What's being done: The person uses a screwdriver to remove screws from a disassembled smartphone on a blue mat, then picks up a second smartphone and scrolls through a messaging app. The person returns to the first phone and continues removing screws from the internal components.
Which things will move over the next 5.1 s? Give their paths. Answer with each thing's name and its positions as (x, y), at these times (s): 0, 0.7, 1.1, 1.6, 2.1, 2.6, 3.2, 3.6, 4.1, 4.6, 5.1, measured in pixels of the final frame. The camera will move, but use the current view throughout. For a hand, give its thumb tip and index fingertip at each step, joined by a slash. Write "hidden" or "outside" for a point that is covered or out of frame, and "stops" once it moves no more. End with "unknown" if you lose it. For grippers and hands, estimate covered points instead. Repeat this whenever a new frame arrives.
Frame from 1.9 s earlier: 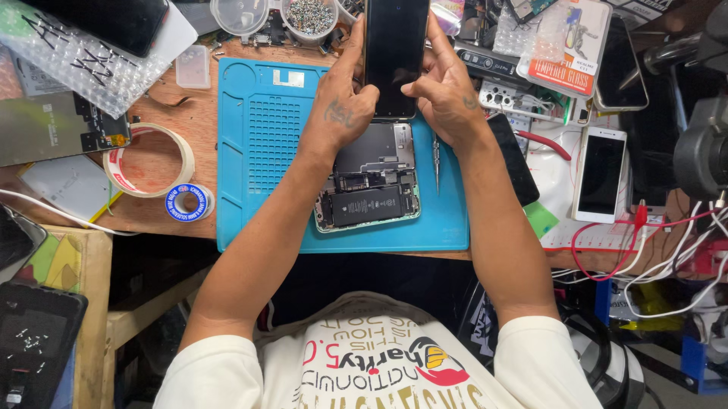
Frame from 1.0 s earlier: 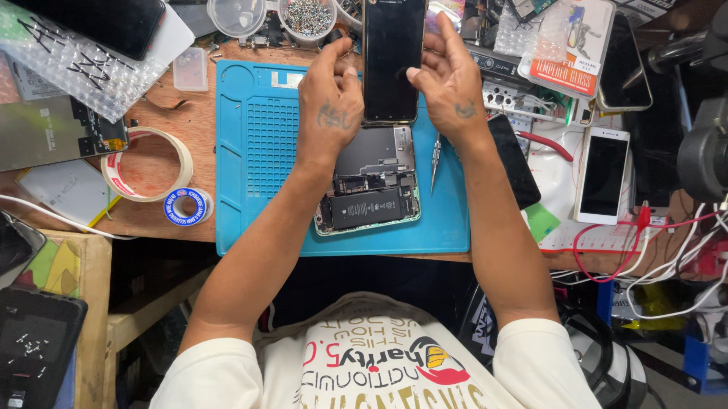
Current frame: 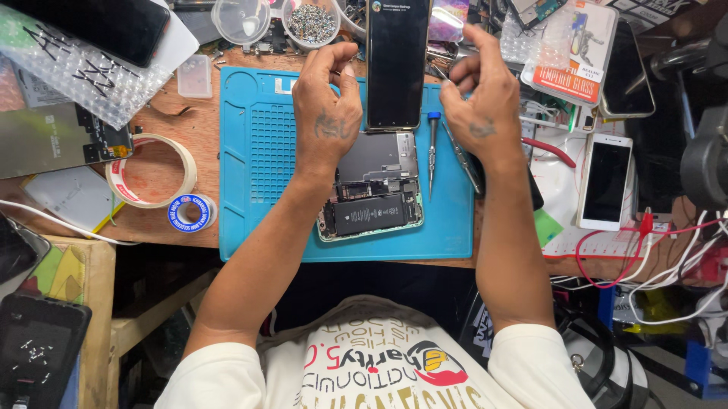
small silver metal shield plate: (286, 86) (286, 86) (286, 86) (286, 86) (286, 86) (286, 86) (286, 86) (286, 86) (294, 92) (304, 81) (315, 69)
silver screwdriver with blue cap: (432, 153) (442, 139) (444, 121) (443, 120) (440, 132) (441, 122) (437, 124) (442, 128) (445, 127) stops
left hand: (349, 65)/(358, 47) (348, 65)/(357, 47) (347, 66)/(358, 49) (349, 67)/(357, 53) (351, 68)/(355, 51) (342, 66)/(333, 33) (215, 11)/(224, 29) (274, 75)/(268, 75) (301, 98)/(289, 86) (309, 97)/(294, 87) (351, 66)/(338, 69)
right hand: (449, 85)/(466, 27) (439, 118)/(451, 87) (437, 101)/(455, 75) (434, 97)/(450, 79) (430, 98)/(436, 79) (409, 126)/(429, 81) (437, 104)/(449, 82) (438, 104)/(448, 86) (443, 101)/(449, 86) (421, 121)/(449, 77) (419, 121)/(454, 69)

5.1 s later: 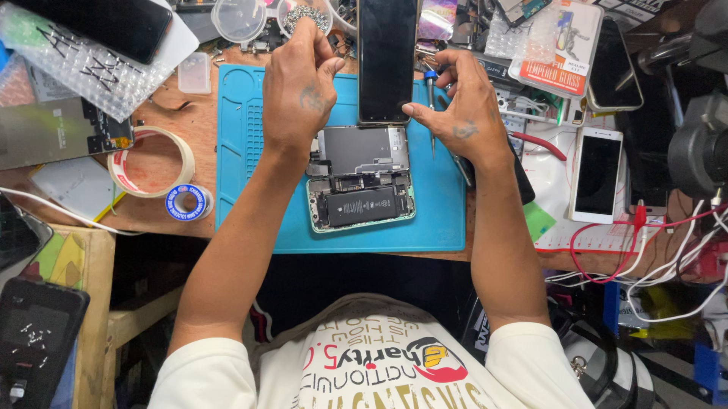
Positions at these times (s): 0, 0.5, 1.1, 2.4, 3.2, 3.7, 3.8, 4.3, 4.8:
small silver metal shield plate: (304, 61) (314, 46) (333, 65) (336, 69) stops
left hand: (339, 59)/(325, 61) (314, 47)/(306, 38) (331, 59)/(332, 56) (334, 64)/(335, 57) (332, 69)/(335, 62) stops
right hand: (406, 112)/(438, 61) (419, 96)/(437, 62) (416, 75)/(415, 54) (425, 71)/(426, 35) (409, 99)/(400, 102) (400, 105)/(391, 104) (397, 105)/(386, 91) stops

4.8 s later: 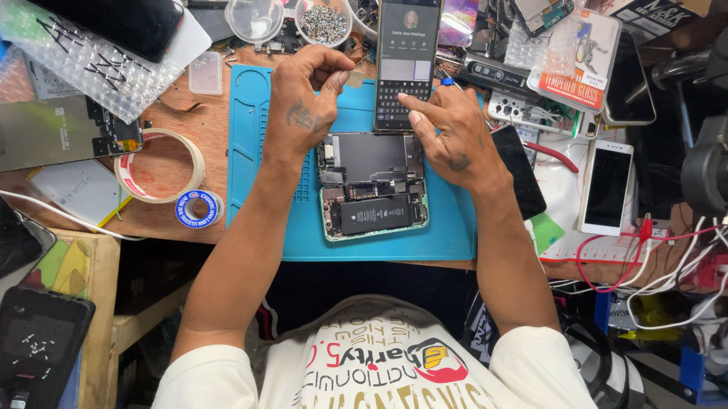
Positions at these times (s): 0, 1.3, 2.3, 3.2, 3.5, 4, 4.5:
small silver metal shield plate: (355, 80) (354, 78) (368, 87) (370, 118) (375, 113) (390, 124) (389, 126)
left hand: (346, 74)/(351, 68) (344, 73)/(350, 67) (357, 86)/(363, 76) (367, 98)/(370, 96) (367, 103)/(370, 98) (378, 128)/(381, 118) (376, 131)/(377, 119)
right hand: (412, 116)/(402, 97) (438, 107)/(423, 94) (450, 93)/(461, 96) (437, 99)/(436, 93) (437, 101)/(437, 93) (405, 132)/(414, 104) (393, 144)/(398, 115)

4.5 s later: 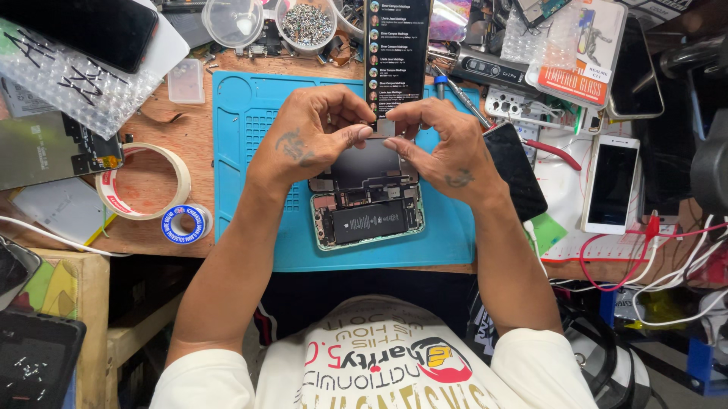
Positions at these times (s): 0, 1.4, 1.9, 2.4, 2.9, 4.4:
small silver metal shield plate: (382, 128) (354, 95) (357, 197) (371, 183) (371, 186) hidden
left hand: (369, 133)/(370, 121) (329, 100)/(333, 87) (345, 185)/(345, 171) (385, 203)/(375, 167) (379, 199)/(379, 170) (334, 40)/(333, 54)
right hand: (386, 146)/(391, 117) (452, 92)/(453, 81) (434, 98)/(436, 91) (434, 98)/(430, 79) (431, 99)/(420, 70) (429, 99)/(419, 62)

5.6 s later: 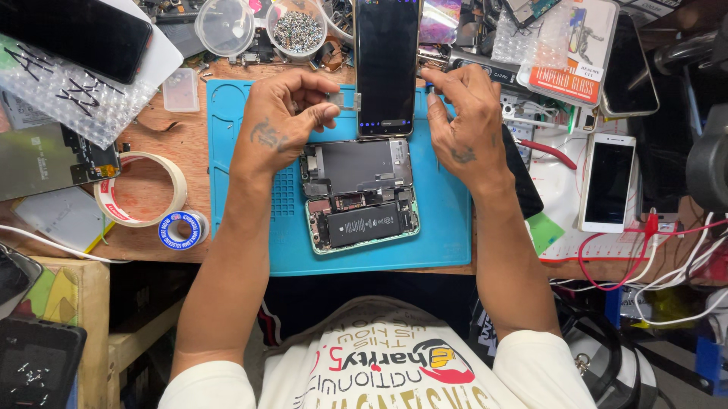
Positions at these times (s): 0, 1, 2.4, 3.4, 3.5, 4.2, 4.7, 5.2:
small silver metal shield plate: (346, 101) (333, 113) hidden hidden hidden hidden hidden hidden
left hand: (340, 110)/(335, 92) (329, 103)/(325, 91) (359, 77)/(362, 70) (356, 78)/(359, 73) (356, 78)/(359, 73) (357, 82)/(360, 78) stops
right hand: (432, 97)/(424, 72) (420, 95)/(426, 65) (404, 97)/(415, 57) (405, 116)/(414, 59) stops

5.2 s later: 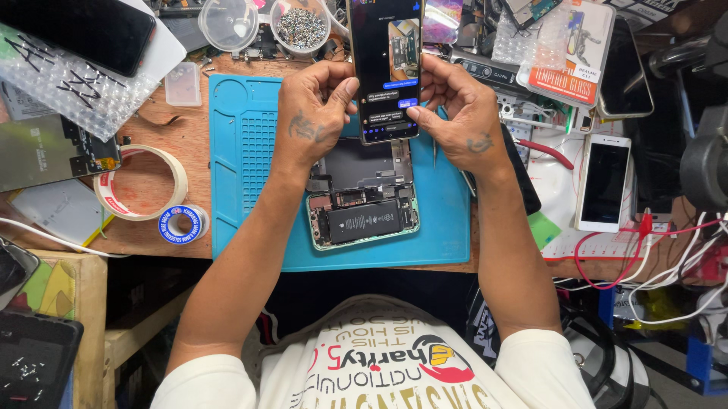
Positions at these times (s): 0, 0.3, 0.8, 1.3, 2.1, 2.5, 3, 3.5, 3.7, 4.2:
right hand: (409, 113)/(415, 56) (409, 114)/(415, 55) (407, 116)/(414, 55) (408, 118)/(416, 51) (403, 104)/(414, 53) (407, 106)/(415, 53) (405, 106)/(415, 53) (406, 96)/(415, 53) (406, 97)/(415, 53) (398, 124)/(415, 51)

